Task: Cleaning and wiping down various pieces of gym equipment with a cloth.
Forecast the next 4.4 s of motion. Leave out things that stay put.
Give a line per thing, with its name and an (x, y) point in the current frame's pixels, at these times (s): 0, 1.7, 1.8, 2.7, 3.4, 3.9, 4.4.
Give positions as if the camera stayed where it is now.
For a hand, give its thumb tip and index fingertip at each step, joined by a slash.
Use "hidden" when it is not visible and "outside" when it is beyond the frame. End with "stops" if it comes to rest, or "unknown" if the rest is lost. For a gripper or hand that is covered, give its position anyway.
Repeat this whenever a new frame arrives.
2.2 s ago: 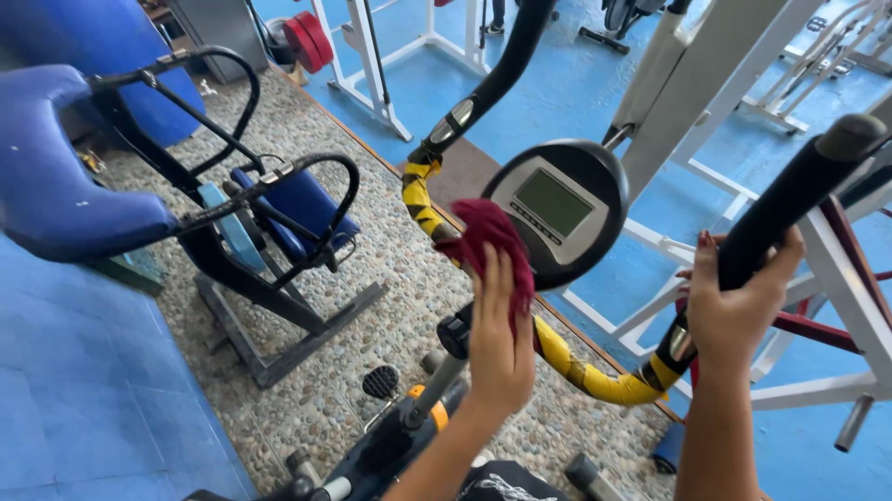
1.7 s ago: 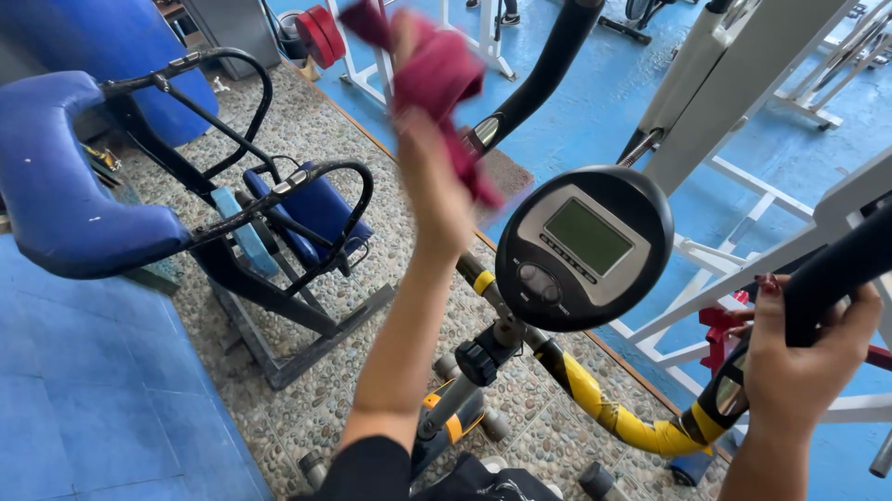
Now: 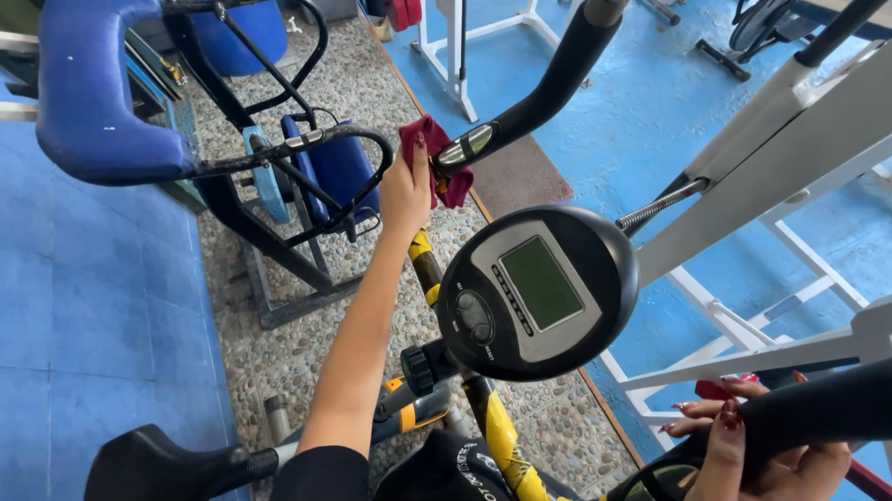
maroon cleaning cloth: (436, 157) outside outside (765, 441) (758, 424) (681, 217) (659, 283)
left hand: (425, 148)/(427, 149) outside outside outside outside/(573, 478) unknown

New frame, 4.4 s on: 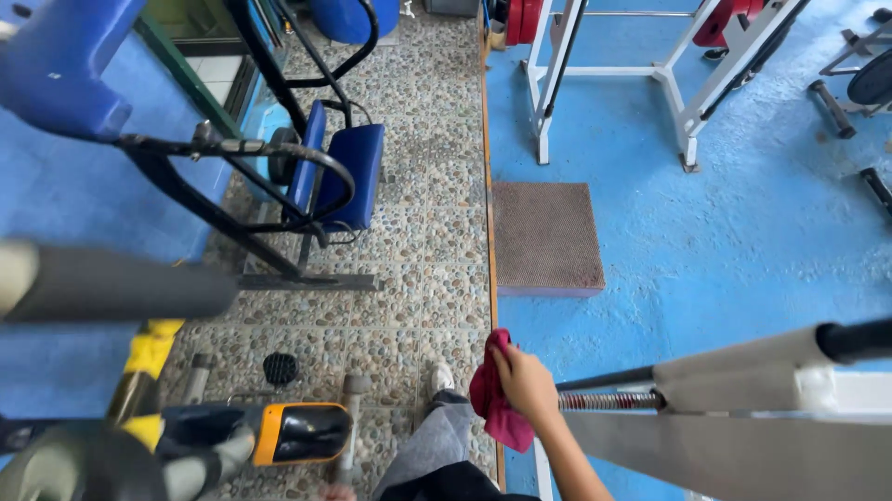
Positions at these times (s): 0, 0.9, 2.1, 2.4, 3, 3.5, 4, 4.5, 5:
maroon cleaning cloth: (498, 394) (437, 241) (228, 273) (263, 266) outside (1, 240) outside (0, 193) (85, 94)
left hand: (337, 449)/(333, 455) (422, 247)/(422, 250) (170, 270)/(181, 270) outside outside outside outside outside outside
right hand: (494, 353)/(500, 365) (456, 238)/(447, 245) (259, 290)/(262, 261) (265, 246)/(260, 243) outside (41, 255)/outside outside (22, 213)/outside (102, 109)/(102, 110)

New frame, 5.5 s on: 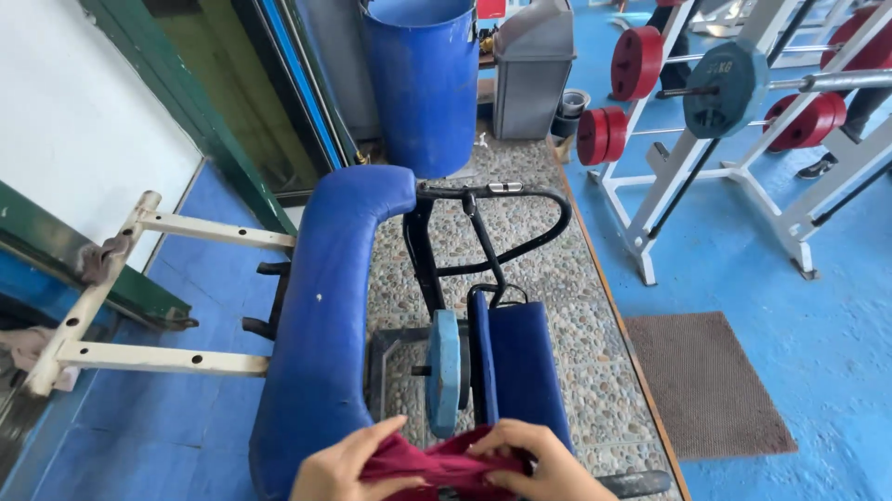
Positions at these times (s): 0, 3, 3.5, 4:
maroon cleaning cloth: (443, 468) hidden hidden (340, 260)
right hand: (484, 471)/(472, 456) (703, 341)/(683, 343) (670, 333)/(657, 348) (625, 230)/(607, 234)

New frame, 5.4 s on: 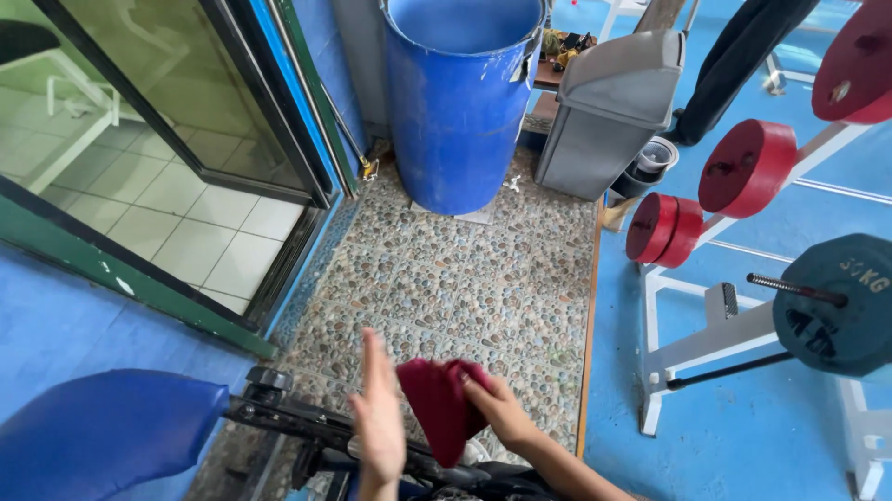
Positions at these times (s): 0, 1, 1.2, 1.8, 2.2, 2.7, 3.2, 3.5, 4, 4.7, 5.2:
maroon cleaning cloth: (443, 401) (377, 407) (388, 407) (422, 440) (483, 450) (432, 452) (437, 447) (399, 453) (379, 451) (358, 451) (375, 457)
left hand: (350, 396)/(368, 333) (331, 493)/(326, 448) (362, 485)/(360, 443) (364, 490)/(364, 453) (357, 487)/(361, 450) (331, 479)/(340, 455) (365, 469)/(369, 439) (364, 439)/(358, 400) (316, 469)/(312, 464) (349, 500)/(346, 498) unknown
right hand: (461, 385)/(449, 393) (362, 392)/(376, 368) (382, 411)/(384, 368) (412, 428)/(415, 408) (485, 418)/(474, 430) (432, 444)/(433, 432) (443, 431)/(435, 434) (414, 432)/(388, 407) (417, 436)/(411, 405) (347, 460)/(372, 418) (372, 480)/(382, 430)

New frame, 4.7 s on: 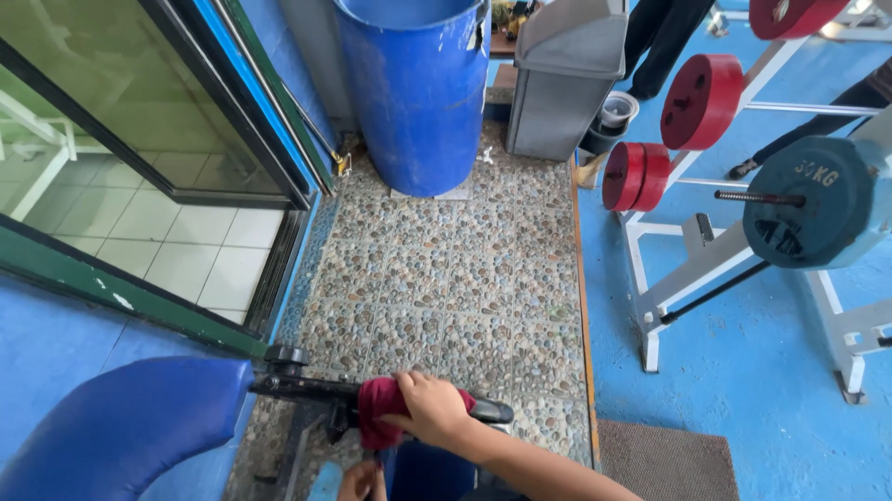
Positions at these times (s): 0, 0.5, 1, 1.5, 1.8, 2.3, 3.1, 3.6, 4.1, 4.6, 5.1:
maroon cleaning cloth: (387, 411) (405, 414) (487, 432) (486, 446) (513, 435) (481, 451) (435, 424) (434, 422) (428, 438) (451, 444) (445, 433)
right hand: (379, 420)/(397, 378) (407, 434)/(408, 388) (455, 429)/(453, 400) (513, 429)/(513, 448) (519, 442)/(512, 439) (493, 445)/(491, 453) (430, 479)/(425, 443) (473, 483)/(458, 377) (436, 445)/(429, 397) (497, 473)/(490, 422) (508, 458)/(510, 451)

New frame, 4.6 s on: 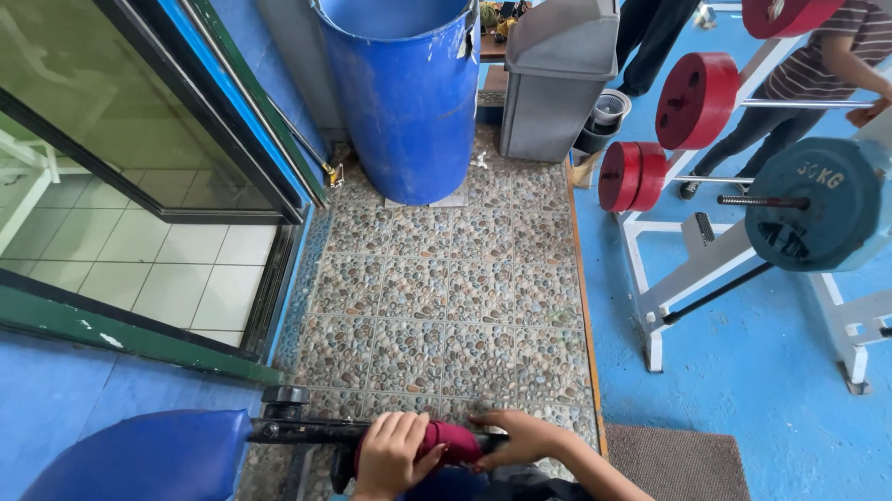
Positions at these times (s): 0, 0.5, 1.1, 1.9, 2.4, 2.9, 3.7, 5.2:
maroon cleaning cloth: (429, 444) (423, 433) (428, 441) (302, 424) (288, 400) (290, 405) (402, 390) (343, 367)
left hand: (444, 443)/(425, 418) (430, 407)/(421, 423) (455, 424)/(443, 425) (336, 404)/(346, 393) (313, 392)/(314, 398) (340, 377)/(340, 364) (430, 403)/(435, 367) (331, 467)/(333, 422)
right hand: (477, 469)/(469, 416) (490, 451)/(490, 443) (719, 206)/(688, 127) (429, 445)/(423, 411) (432, 436)/(433, 408) (423, 419)/(425, 392) (447, 400)/(433, 377) (339, 377)/(351, 374)

